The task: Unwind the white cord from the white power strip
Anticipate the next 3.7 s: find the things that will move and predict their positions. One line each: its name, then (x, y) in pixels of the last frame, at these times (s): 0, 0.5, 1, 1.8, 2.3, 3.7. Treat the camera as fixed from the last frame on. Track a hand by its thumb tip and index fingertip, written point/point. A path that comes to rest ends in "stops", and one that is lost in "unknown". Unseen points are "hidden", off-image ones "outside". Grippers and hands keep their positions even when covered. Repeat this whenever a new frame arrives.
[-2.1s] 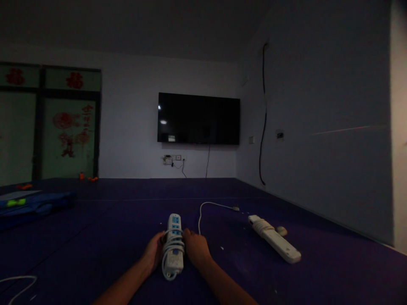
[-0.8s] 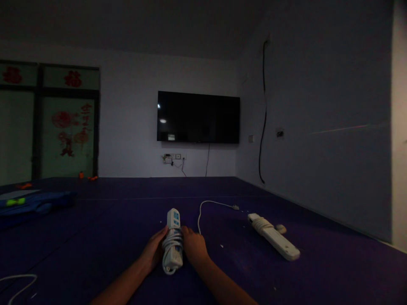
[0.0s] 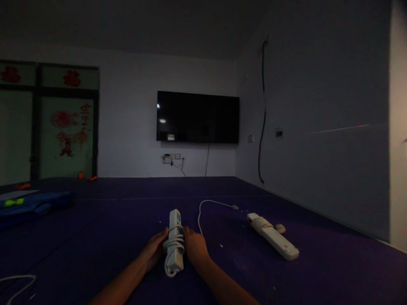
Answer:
right hand: (187, 236)/(184, 236) (186, 238)/(183, 237) (186, 238)/(182, 237) (190, 237)/(186, 235) (197, 233)/(193, 233) (183, 231)/(183, 231)

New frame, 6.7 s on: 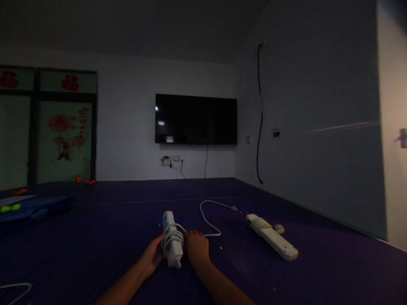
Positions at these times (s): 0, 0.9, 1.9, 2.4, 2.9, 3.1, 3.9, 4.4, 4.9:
right hand: (188, 235)/(188, 239) (183, 234)/(179, 226) (185, 233)/(185, 234) (187, 235)/(184, 236) (190, 236)/(186, 236) (190, 237)/(186, 236) (192, 237)/(188, 236) (183, 235)/(176, 223) (184, 237)/(180, 233)

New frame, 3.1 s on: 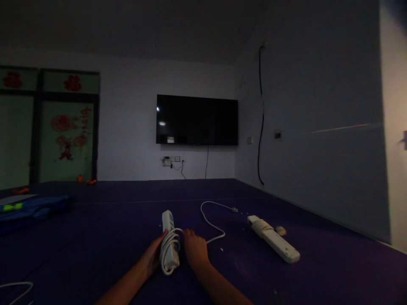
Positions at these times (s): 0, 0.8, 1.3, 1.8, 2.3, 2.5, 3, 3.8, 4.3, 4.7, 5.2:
right hand: (190, 238)/(186, 237) (192, 238)/(189, 237) (183, 236)/(177, 224) (184, 238)/(180, 234) (190, 238)/(186, 236) (191, 239)/(187, 236) (191, 239)/(188, 238) stops

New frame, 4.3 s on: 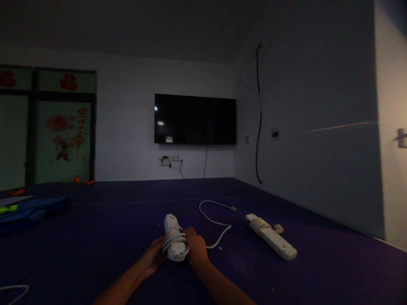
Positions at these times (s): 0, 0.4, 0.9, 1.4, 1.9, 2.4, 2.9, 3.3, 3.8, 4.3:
left hand: (170, 236)/(177, 234) (170, 232)/(176, 231) (167, 230)/(173, 231) (165, 229)/(169, 232) (167, 234)/(170, 233) (170, 234)/(171, 227) (168, 233)/(166, 225) (165, 234)/(166, 226) (169, 234)/(172, 232) (170, 233)/(174, 235)
right hand: (187, 240)/(183, 238) (187, 241)/(182, 240) (184, 236)/(184, 238) (185, 235)/(185, 238) (188, 234)/(187, 233) (182, 236)/(175, 223) (179, 237)/(173, 230) (180, 233)/(177, 236) (185, 229)/(183, 233) (186, 230)/(185, 233)

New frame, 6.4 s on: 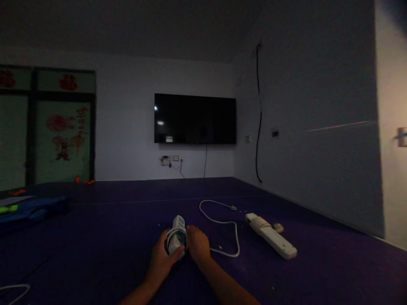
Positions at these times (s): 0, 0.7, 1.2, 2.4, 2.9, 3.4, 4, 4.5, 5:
white power strip with blue sockets and cord: (177, 236) (168, 227) (169, 229) (174, 231) stops
left hand: (182, 247)/(174, 232) (164, 244)/(171, 226) (157, 249)/(177, 230) (162, 248)/(175, 228) (167, 247)/(169, 224) (164, 247)/(172, 228) (172, 252)/(173, 228) (170, 246)/(173, 228) (166, 246)/(172, 229)
right hand: (188, 229)/(187, 235) (185, 231)/(187, 234) (189, 231)/(192, 235) (183, 236)/(185, 236) (185, 236)/(185, 236) (184, 237)/(185, 236) stops

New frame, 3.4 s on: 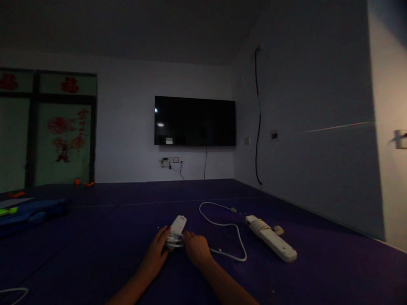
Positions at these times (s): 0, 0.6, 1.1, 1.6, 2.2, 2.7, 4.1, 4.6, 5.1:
left hand: (164, 250)/(171, 230) (172, 255)/(173, 230) (169, 248)/(172, 230) (166, 249)/(172, 231) (167, 250)/(172, 232) (167, 249)/(172, 232) (167, 250)/(173, 232) (172, 250)/(173, 232) (174, 250)/(173, 231)

